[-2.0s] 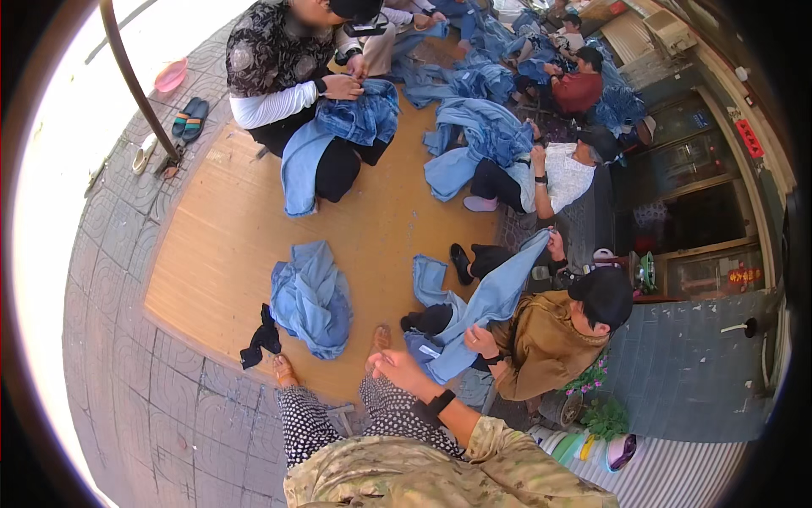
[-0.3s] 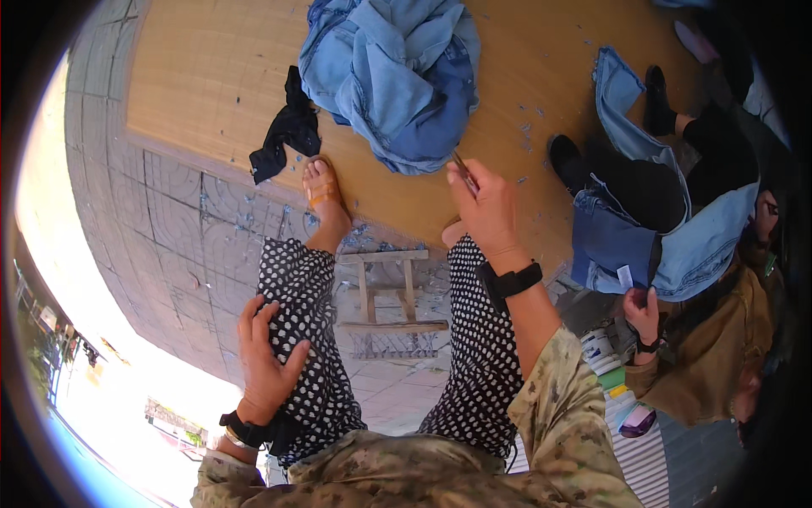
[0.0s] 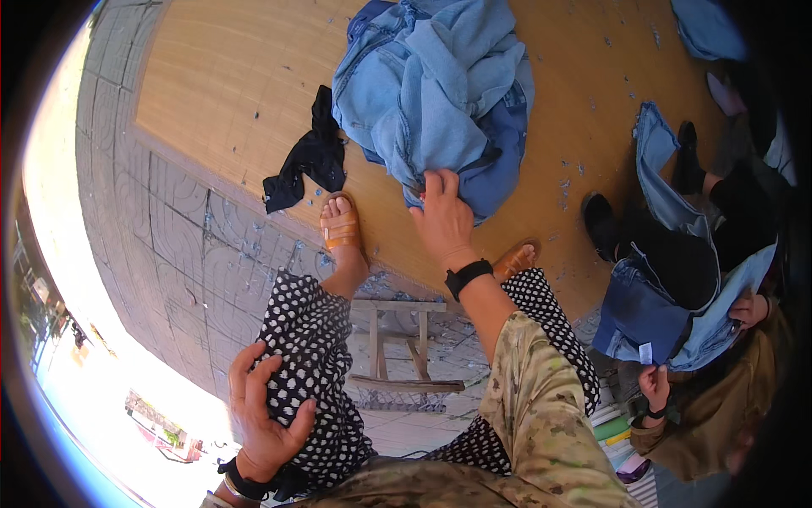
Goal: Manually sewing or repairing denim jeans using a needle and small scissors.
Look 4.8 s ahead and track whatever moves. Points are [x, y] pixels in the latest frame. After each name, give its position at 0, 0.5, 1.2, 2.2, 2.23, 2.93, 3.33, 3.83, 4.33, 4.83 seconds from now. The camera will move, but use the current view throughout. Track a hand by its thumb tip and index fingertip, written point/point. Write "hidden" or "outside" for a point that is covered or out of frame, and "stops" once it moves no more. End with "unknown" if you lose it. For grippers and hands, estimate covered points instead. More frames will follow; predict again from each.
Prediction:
light blue inside-out jeans: [431, 108] [404, 264] [612, 444] outside outside outside outside outside outside outside
small red-handled thread snips: [499, 217] [478, 180] hidden hidden hidden [552, 455] [549, 452] [547, 459] outside [431, 496]
left hand: [309, 404]/[274, 360] [314, 385]/[278, 353] [358, 402]/[308, 396] outside outside [289, 434]/[289, 427] [286, 403]/[286, 391] [318, 469]/[344, 461] [335, 479]/[361, 468] [342, 472]/[371, 462]
right hand: [419, 205]/[427, 178] [459, 180]/[464, 166] unknown

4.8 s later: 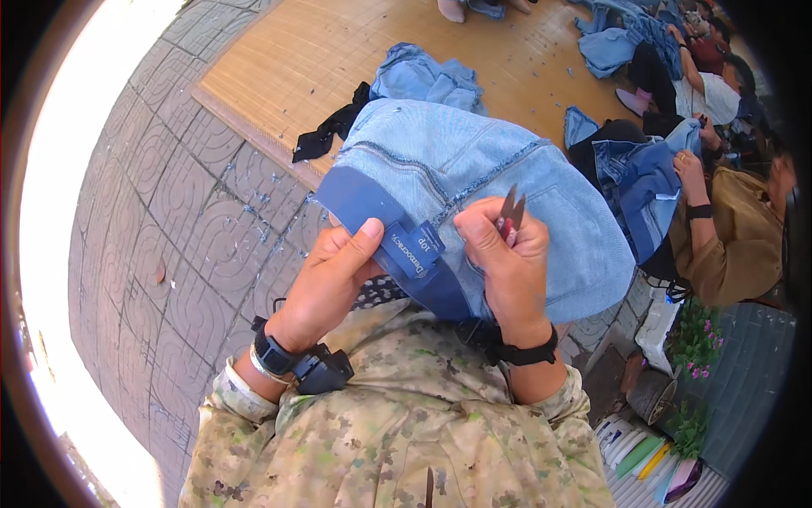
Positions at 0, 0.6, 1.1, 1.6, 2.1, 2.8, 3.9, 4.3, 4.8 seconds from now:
light blue inside-out jeans: [463, 197] [475, 197] [487, 195] [483, 211] [537, 235] [520, 325] [442, 223] [435, 217] [434, 241]
small red-handled thread snips: [509, 218] [623, 310] [610, 276] [639, 295] [668, 316] hidden hidden hidden hidden
left hand: [368, 221]/[407, 229] [303, 66]/[339, 68] [375, 158]/[387, 136] [414, 298]/[414, 265] [385, 203]/[416, 183] [121, 229]/[199, 141] [313, 341]/[309, 326] [316, 358]/[315, 355] [377, 367]/[378, 371]
right hand: [466, 219]/[467, 227] [608, 299]/[624, 265] [591, 257]/[615, 231] [598, 250]/[602, 233] [656, 295]/[660, 287] [738, 331]/[739, 326] [557, 201]/[563, 193] [563, 210]/[563, 205] [572, 222]/[581, 217]

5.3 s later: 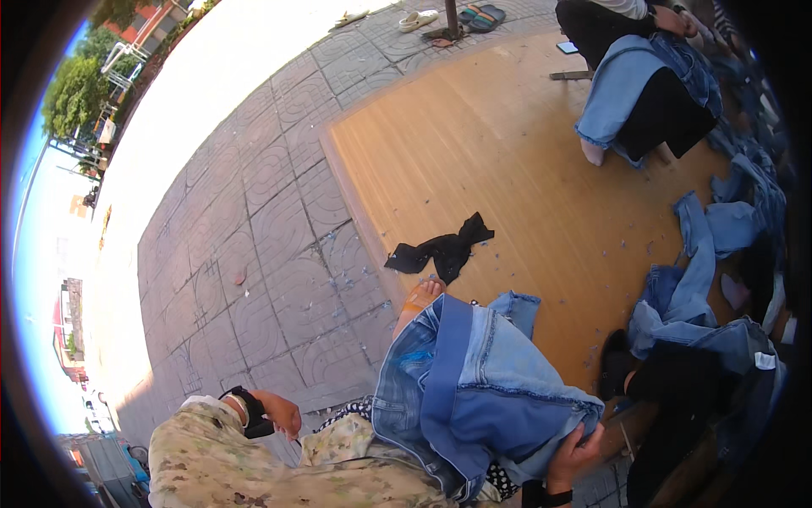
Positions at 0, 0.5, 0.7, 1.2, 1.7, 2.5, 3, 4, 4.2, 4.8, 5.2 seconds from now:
light blue inside-out jeans: [482, 394] [491, 402] [496, 394] [499, 398] [489, 407] [491, 462] [487, 489] [471, 406] [470, 404] [466, 427] [464, 435]
small red-handled thread snips: hidden hidden hidden hidden [594, 457] outside outside [492, 453] [496, 437] [497, 464] [488, 474]
left hand: [297, 439]/[291, 441] [328, 365]/[324, 361] [303, 361]/[299, 354] [345, 357]/[341, 353] [392, 380]/[382, 373] [421, 447]/[410, 421] [416, 431]/[413, 421] [399, 313]/[405, 297] [402, 313]/[408, 299] [402, 362]/[407, 341] [432, 462]/[450, 456]
right hand: [584, 424]/[586, 420] [580, 440]/[585, 434] [583, 437]/[589, 431] [587, 437]/[591, 434] [589, 444]/[590, 437] outside outside [476, 440]/[488, 435] [465, 433]/[474, 431] [471, 454]/[509, 429] [463, 460]/[500, 437]

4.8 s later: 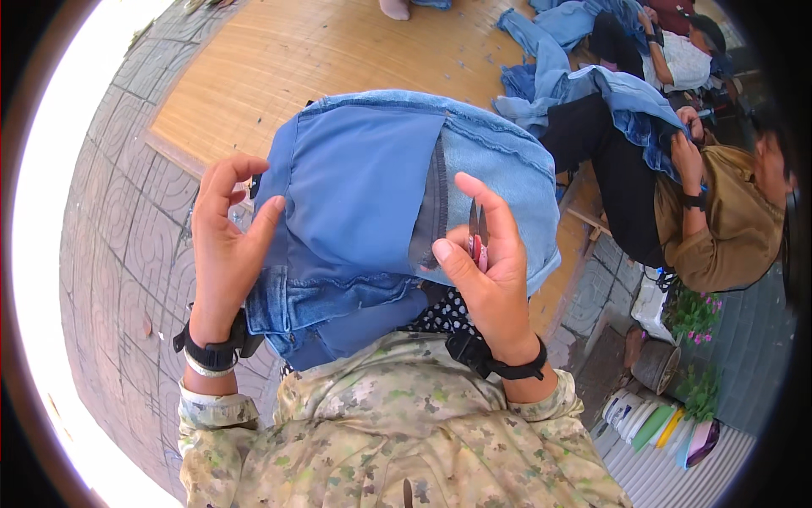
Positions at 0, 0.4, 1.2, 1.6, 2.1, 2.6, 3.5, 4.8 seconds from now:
light blue inside-out jeans: [400, 216] [399, 204] [396, 213] [396, 206] [396, 220] [393, 221] [386, 227] [396, 220]
small red-handled thread snips: [477, 236] [477, 238] [460, 239] [456, 243] [467, 237] [491, 209] [440, 193] hidden
left hand: [277, 201]/[266, 170] [397, 286]/[405, 243] [344, 243]/[337, 253] [371, 255]/[368, 246] [323, 241]/[304, 244] [371, 238]/[369, 227] [355, 230]/[354, 210] [373, 253]/[384, 250]
right hand: [435, 243]/[452, 186] [429, 243]/[444, 176] [409, 243]/[413, 194] [404, 251]/[411, 198] [411, 245]/[417, 203] [414, 225]/[432, 163] [386, 209]/[391, 175] [397, 250]/[399, 238]

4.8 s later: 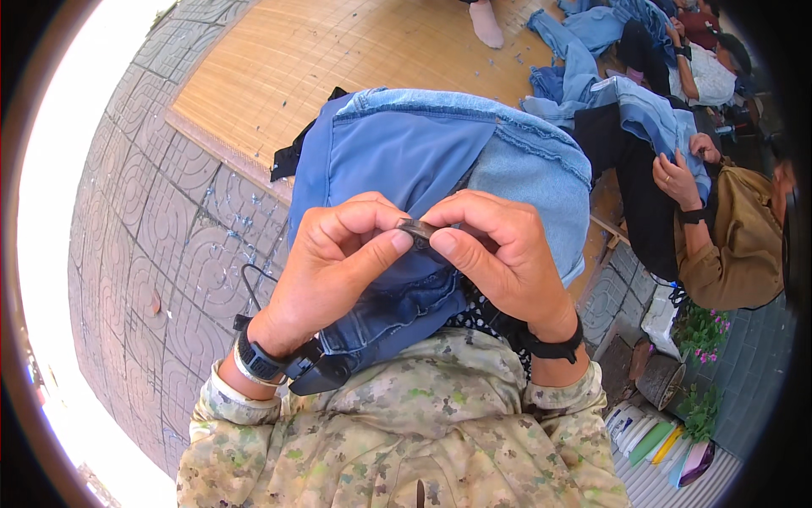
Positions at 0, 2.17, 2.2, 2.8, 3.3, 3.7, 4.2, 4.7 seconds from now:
light blue inside-out jeans: [431, 210] [419, 224] [418, 225] [375, 185] [384, 188] [406, 187] [398, 195] [417, 188]
small red-handled thread snips: hidden [488, 180] [496, 169] [518, 41] [505, 180] [393, 240] [514, 276] [557, 278]
left hand: [406, 242]/[417, 239] [343, 237]/[346, 198] [333, 249]/[325, 197] [260, 184]/[276, 180] [270, 191]/[293, 182] [291, 220]/[303, 194] [258, 215]/[292, 204] [261, 242]/[275, 205]
right hand: [431, 239]/[433, 228] [451, 203]/[449, 165] [460, 186]/[459, 150] [499, 49]/[498, 37] [476, 183]/[480, 157] [392, 245]/[376, 218] [487, 271]/[492, 255] [548, 275]/[557, 264]

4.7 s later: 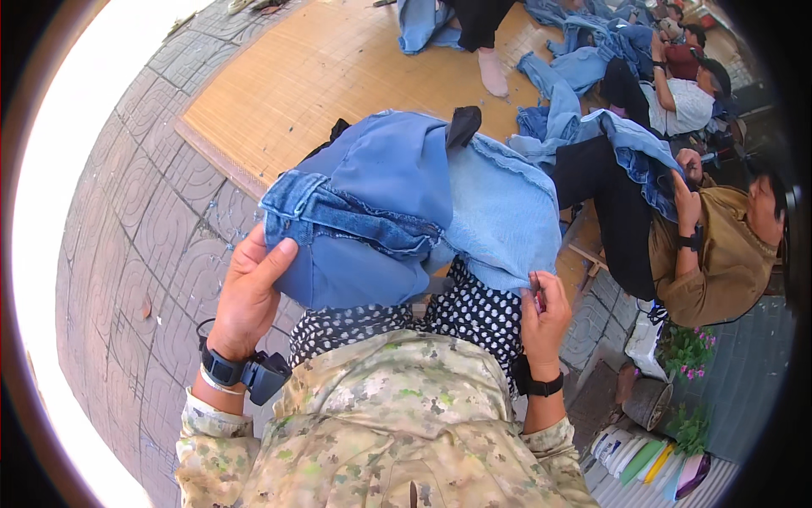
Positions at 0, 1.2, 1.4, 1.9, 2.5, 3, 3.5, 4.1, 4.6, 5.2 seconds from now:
light blue inside-out jeans: [419, 210] [416, 238] [415, 227] [442, 269] [434, 262] [440, 256] [446, 256] [452, 255] [456, 253] [460, 254]
small red-handled thread snips: [537, 293] [524, 303] [529, 305] [589, 265] [469, 213] [460, 262] [493, 283] [527, 174] [494, 265] [495, 220]
left hand: [289, 241]/[301, 212] [277, 145]/[291, 147] [249, 112]/[265, 106] [300, 195]/[297, 195] [404, 223]/[414, 189] [405, 227]/[412, 204] [409, 215]/[407, 199] [443, 173]/[449, 171] [407, 135]/[419, 136] [411, 144]/[425, 146]
right hand: [529, 291]/[537, 281] [506, 290]/[523, 279] [514, 297]/[522, 288] [588, 261]/[589, 256] [453, 222]/[457, 198] [460, 249]/[457, 239] [462, 281]/[478, 251] [491, 176]/[493, 148] [493, 275]/[495, 248] [469, 225]/[469, 238]

